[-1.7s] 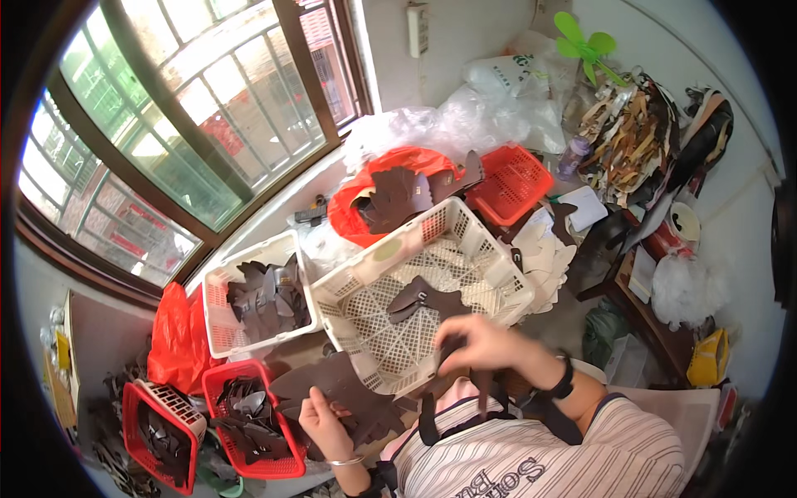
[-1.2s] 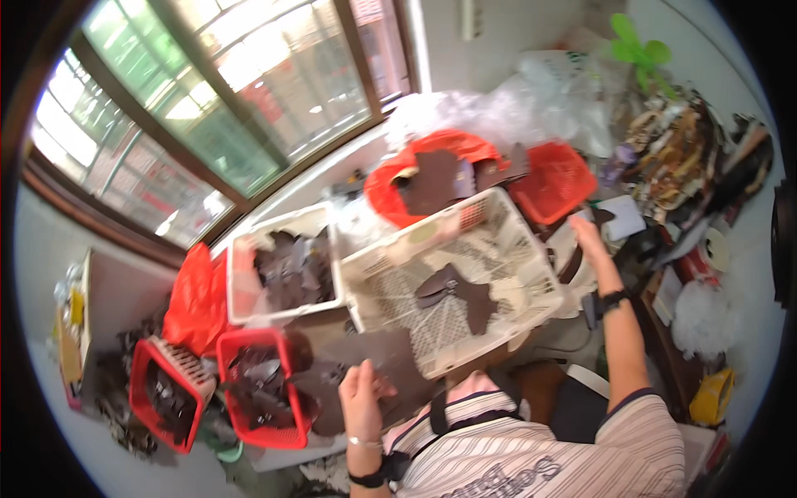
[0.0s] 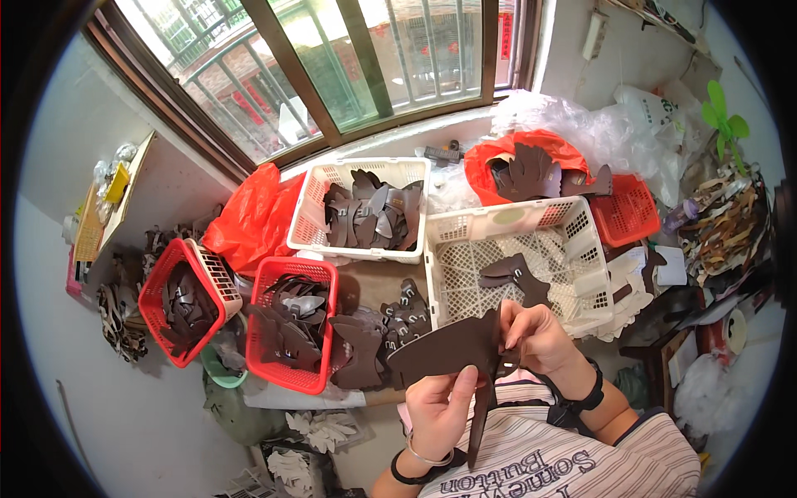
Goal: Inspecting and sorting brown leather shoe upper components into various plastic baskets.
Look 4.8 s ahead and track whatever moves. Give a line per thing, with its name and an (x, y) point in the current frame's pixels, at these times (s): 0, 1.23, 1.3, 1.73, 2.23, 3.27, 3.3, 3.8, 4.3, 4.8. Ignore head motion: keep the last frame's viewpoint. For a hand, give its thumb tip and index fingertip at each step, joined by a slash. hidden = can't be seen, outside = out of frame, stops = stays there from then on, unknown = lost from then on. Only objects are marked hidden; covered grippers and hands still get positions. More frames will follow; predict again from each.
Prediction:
brown leather shoe upper piece: (458, 349) (463, 354) (463, 355) (476, 359) (481, 368) (477, 390) (477, 391) (479, 410) (482, 407) (475, 360)
brown leather strap: (483, 405) (486, 410) (486, 410) (497, 362) hidden hidden hidden hidden hidden hidden
left hand: (470, 370)/(477, 371) (479, 373)/(483, 380) (477, 374)/(481, 380) (476, 379)/(478, 373) (496, 387)/(489, 375) (485, 422)/(492, 405) (486, 423)/(493, 407) (475, 445)/(474, 445) (482, 447)/(475, 439) (479, 392)/(461, 375)
right hand: (509, 359)/(511, 346) (507, 350)/(503, 341) (507, 351)/(503, 342) (496, 362)/(501, 346) (515, 376)/(513, 332) (517, 437)/(511, 434) (516, 439)/(511, 434) (511, 428)/(504, 430) (507, 420)/(502, 414) (493, 335)/(474, 345)

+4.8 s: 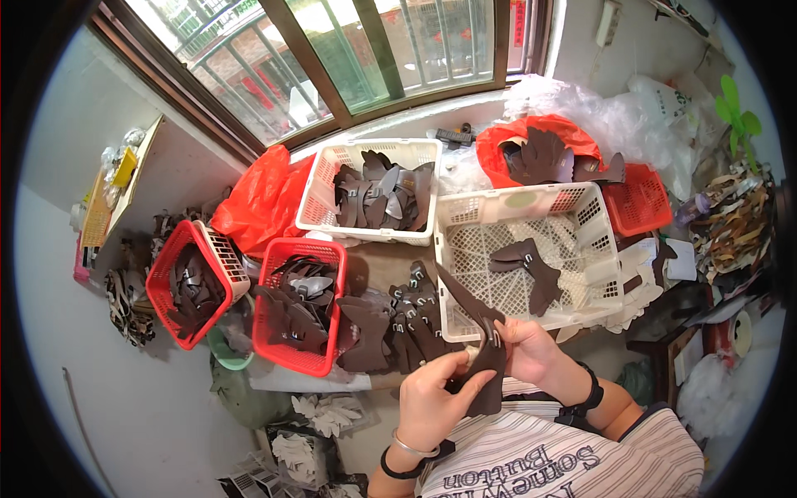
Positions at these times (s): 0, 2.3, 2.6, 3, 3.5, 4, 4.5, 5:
brown leather shoe upper piece: (483, 342) (521, 308) (543, 268) (533, 268) stops
brown leather shoe upper piece: hidden hidden hidden (415, 188) (423, 193) (417, 178) (495, 257) (488, 300)
left hand: (486, 376)/(468, 357) (421, 382)/(434, 371) (398, 338)/(404, 332) (417, 325)/(404, 315) (421, 321)/(407, 313) (392, 255)/(410, 249) (451, 322)/(466, 290) (484, 334)/(452, 284)
right hand: (502, 317)/(482, 327) (536, 306)/(523, 295) (548, 257)/(543, 247) (483, 230)/(482, 224) (410, 187)/(408, 181) (426, 181)/(414, 174) (500, 299)/(482, 282) (498, 339)/(477, 333)

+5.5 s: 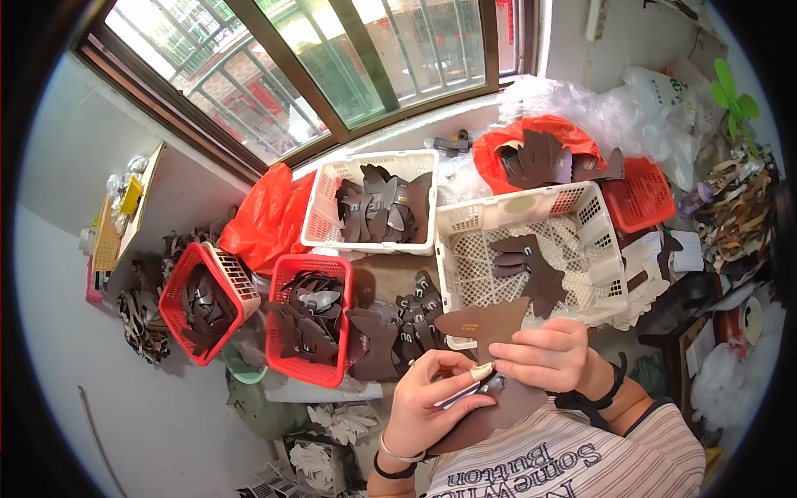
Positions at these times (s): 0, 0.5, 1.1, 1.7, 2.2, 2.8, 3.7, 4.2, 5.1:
brown leather shoe upper piece: (496, 371) (491, 390) (484, 406) (493, 405) (454, 352) (461, 333) (514, 342) (505, 358) (480, 356)
left hand: (490, 404)/(488, 372) (484, 402)/(481, 391) (475, 414)/(477, 398) (494, 412)/(503, 402) (467, 384)/(471, 359) (459, 332)/(477, 336) (511, 360)/(513, 344) (497, 390)/(505, 374) (478, 381)/(479, 371)
right hand: (518, 365)/(510, 359) (499, 379)/(487, 366) (497, 400)/(491, 400) (510, 405)/(511, 408) (482, 366)/(489, 325) (484, 346)/(491, 324) (530, 346)/(534, 339) (530, 381)/(523, 385) (507, 386)/(500, 385)

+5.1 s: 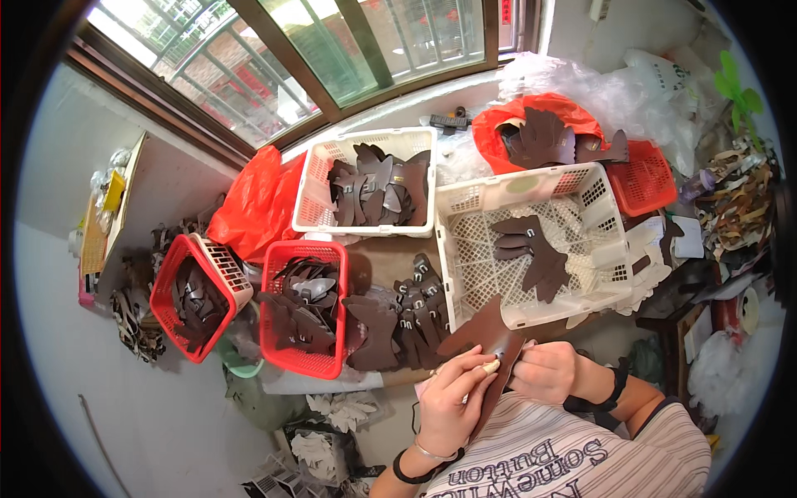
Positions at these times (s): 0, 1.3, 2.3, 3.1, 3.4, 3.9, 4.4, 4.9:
brown leather shoe upper piece: (492, 349) (360, 331) (373, 332) (451, 358) (458, 357) (456, 349) (435, 364) (443, 368)
brown leather strap: hidden (647, 237) (427, 348) (478, 385) (480, 389) (485, 377) (482, 376) (488, 392)
left hand: (489, 375)/(490, 364) (333, 332)/(341, 335) (379, 345)/(389, 353) (459, 381)/(457, 370) (466, 382)/(464, 369) (469, 379)/(465, 371) (482, 388)/(469, 380) (452, 394)/(457, 394)
right hand: (519, 380)/(513, 379) (628, 208)/(633, 201) (435, 349)/(423, 335) (490, 366)/(485, 352) (501, 367)/(493, 353) (492, 370)/(487, 350) (493, 380)/(488, 359) (480, 392)/(491, 384)

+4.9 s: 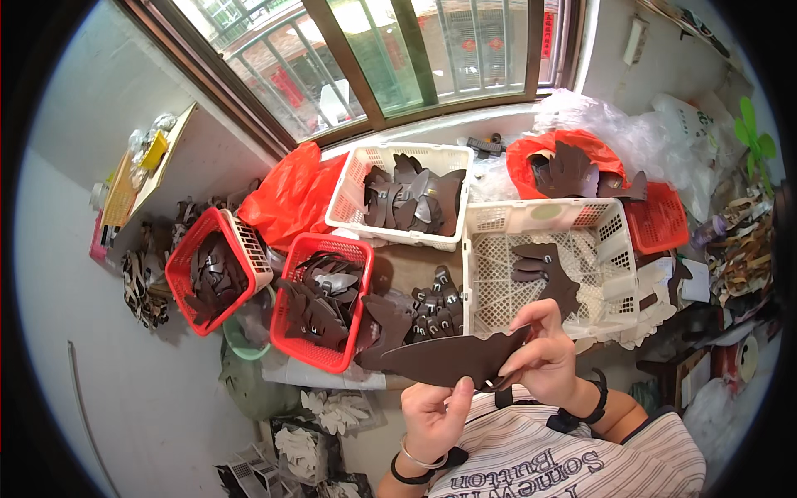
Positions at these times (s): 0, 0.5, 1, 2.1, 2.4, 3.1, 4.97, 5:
brown leather shoe upper piece: (461, 357) (464, 350) (454, 402) (486, 425) (493, 398) (487, 351) (556, 272) (556, 272)
left hand: (465, 384)/(470, 385) (465, 375)/(467, 373) (488, 401)/(468, 385) (505, 420)/(489, 404) (488, 420)/(491, 425) (505, 355)/(497, 333) (462, 299)/(441, 279) (465, 303)/(451, 285)
right hand: (492, 385)/(505, 374) (485, 380)/(492, 371) (482, 396)/(494, 378) (522, 413)/(514, 405) (521, 410)/(511, 398) (521, 338)/(521, 324) (481, 280)/(469, 277) (486, 283)/(471, 282)

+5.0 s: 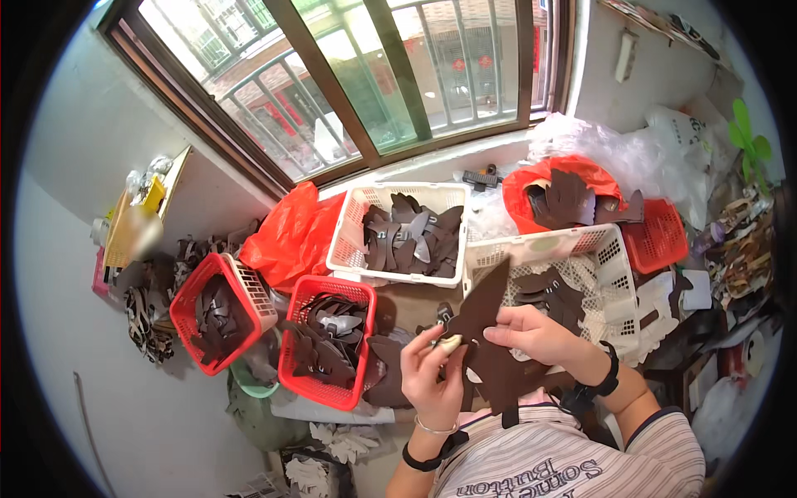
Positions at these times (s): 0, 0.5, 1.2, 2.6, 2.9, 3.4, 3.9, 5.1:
brown leather shoe upper piece: (488, 336) (499, 362) (497, 347) (489, 361) (458, 386) (428, 387) (379, 470) (561, 345)
left hand: (468, 352)/(453, 339) (479, 370)/(473, 367) (490, 378)/(484, 366) (473, 366)/(475, 359) (447, 364)/(451, 353) (440, 383)/(461, 396) (353, 463)/(367, 476) (501, 379)/(506, 370)
right hand: (487, 334)/(473, 331) (500, 368)/(492, 370) (508, 356)/(495, 364) (491, 366)/(490, 374) (484, 379)/(466, 350) (453, 389)/(453, 363) (387, 476)/(380, 465) (571, 356)/(570, 348)

